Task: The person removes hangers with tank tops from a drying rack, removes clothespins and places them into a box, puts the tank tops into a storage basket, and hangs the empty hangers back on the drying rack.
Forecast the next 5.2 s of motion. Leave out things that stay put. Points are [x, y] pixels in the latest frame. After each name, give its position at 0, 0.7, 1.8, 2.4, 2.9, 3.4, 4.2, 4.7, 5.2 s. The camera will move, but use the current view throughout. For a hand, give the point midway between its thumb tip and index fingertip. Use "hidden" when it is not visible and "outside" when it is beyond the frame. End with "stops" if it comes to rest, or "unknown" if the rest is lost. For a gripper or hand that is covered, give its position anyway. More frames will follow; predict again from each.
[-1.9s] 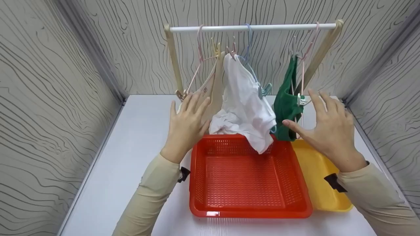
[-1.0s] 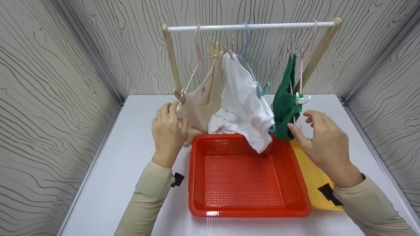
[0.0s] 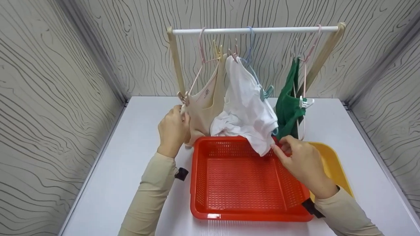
pink plastic hanger: [203, 64] [204, 63] [200, 62] [196, 60] [194, 61] [194, 64] stops
pale pink clothespin: [184, 98] [184, 98] [182, 98] [177, 99] [175, 101] [176, 105] stops
yellow clothespin: [219, 51] [219, 51] [216, 50] [213, 47] stops
left hand: [188, 116] [192, 116] [189, 117] [186, 117] [183, 120] [185, 123] [187, 125] stops
right hand: [281, 153] [267, 164] [265, 166] [264, 166] [262, 167] [254, 167] [233, 162] [220, 155] [211, 154]

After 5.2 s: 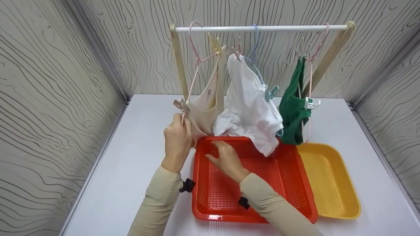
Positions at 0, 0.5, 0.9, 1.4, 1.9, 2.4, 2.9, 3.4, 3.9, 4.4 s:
pink plastic hanger: [198, 63] [199, 63] [199, 63] [202, 64] [202, 64] [199, 63] [196, 61] [189, 59] [184, 63] [185, 64]
pale pink clothespin: [180, 106] [181, 106] [182, 107] [183, 107] [183, 107] [181, 108] [178, 107] [173, 108] [170, 111] [170, 110]
yellow clothespin: [216, 45] [216, 45] [216, 45] [218, 46] [218, 45] [216, 44] [214, 42] [209, 40] [206, 43] [207, 43]
left hand: [191, 124] [192, 125] [193, 125] [195, 126] [195, 126] [192, 126] [190, 124] [185, 125] stops
right hand: [213, 154] [206, 152] [202, 149] [203, 144] [207, 139] [212, 135] [216, 129] [225, 122] [231, 131] [226, 139]

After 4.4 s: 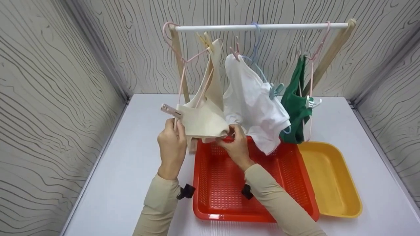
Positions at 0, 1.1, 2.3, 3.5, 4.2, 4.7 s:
beige tank top: [207, 114] [206, 116] [208, 114] [214, 106] [213, 111] [213, 117]

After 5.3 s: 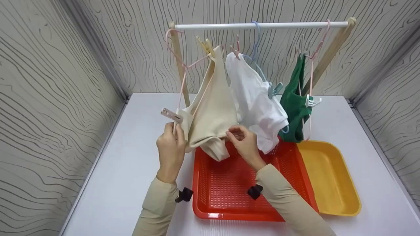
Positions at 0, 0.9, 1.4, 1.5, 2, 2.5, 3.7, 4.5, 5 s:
pink plastic hanger: [186, 68] [185, 69] [187, 70] [187, 70] [190, 72] [185, 70] [185, 70] [188, 75] [192, 82]
beige tank top: [212, 118] [212, 119] [211, 120] [211, 120] [212, 121] [210, 118] [221, 117] [227, 128] [222, 135]
pale pink clothespin: [171, 115] [171, 117] [173, 117] [173, 117] [175, 117] [170, 118] [168, 118] [169, 121] [172, 124]
yellow clothespin: [207, 47] [206, 48] [208, 49] [208, 49] [210, 51] [205, 49] [209, 49] [216, 54] [216, 63]
left hand: [184, 132] [183, 133] [184, 134] [184, 134] [187, 134] [182, 134] [181, 134] [182, 137] [184, 141]
right hand: [232, 137] [231, 143] [230, 143] [231, 143] [231, 143] [230, 135] [248, 125] [251, 135] [245, 148]

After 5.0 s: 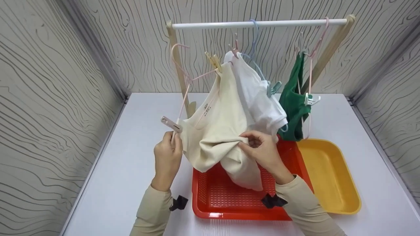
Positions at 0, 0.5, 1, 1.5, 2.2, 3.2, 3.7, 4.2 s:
pink plastic hanger: [190, 81] [193, 86] [195, 91] [199, 92] [204, 93] [221, 95] [231, 95] [232, 98]
beige tank top: [221, 134] [219, 139] [220, 143] [221, 144] [225, 136] [230, 130] [228, 129] [226, 131]
pale pink clothespin: [171, 124] [174, 128] [177, 132] [182, 133] [188, 135] [203, 139] [209, 140] [220, 142]
yellow clothespin: [214, 62] [215, 69] [218, 73] [220, 75] [223, 77] [233, 82] stops
left hand: [183, 141] [184, 144] [188, 149] [193, 149] [199, 152] [211, 155] [218, 158] [225, 159]
right hand: [244, 147] [241, 159] [244, 164] [239, 159] [216, 156] [213, 148] [217, 148] [224, 148]

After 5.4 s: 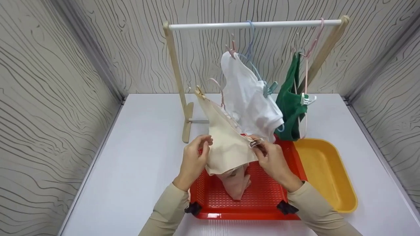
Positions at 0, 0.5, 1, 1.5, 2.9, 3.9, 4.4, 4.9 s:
pink plastic hanger: [223, 106] [228, 105] [239, 112] [252, 111] [258, 132] [261, 133] stops
beige tank top: [228, 146] [235, 144] [244, 149] [250, 153] [253, 164] [253, 170] stops
pale pink clothespin: [255, 142] [268, 136] [284, 137] [299, 135] [306, 143] [305, 144] stops
yellow clothespin: [199, 92] [198, 92] [194, 103] [204, 102] [201, 131] [205, 140] stops
left hand: [215, 145] [220, 153] [241, 174] [232, 164] [197, 138] [203, 152] stops
right hand: [254, 149] [271, 145] [286, 144] [296, 145] [304, 155] [305, 157] [308, 152] [312, 154]

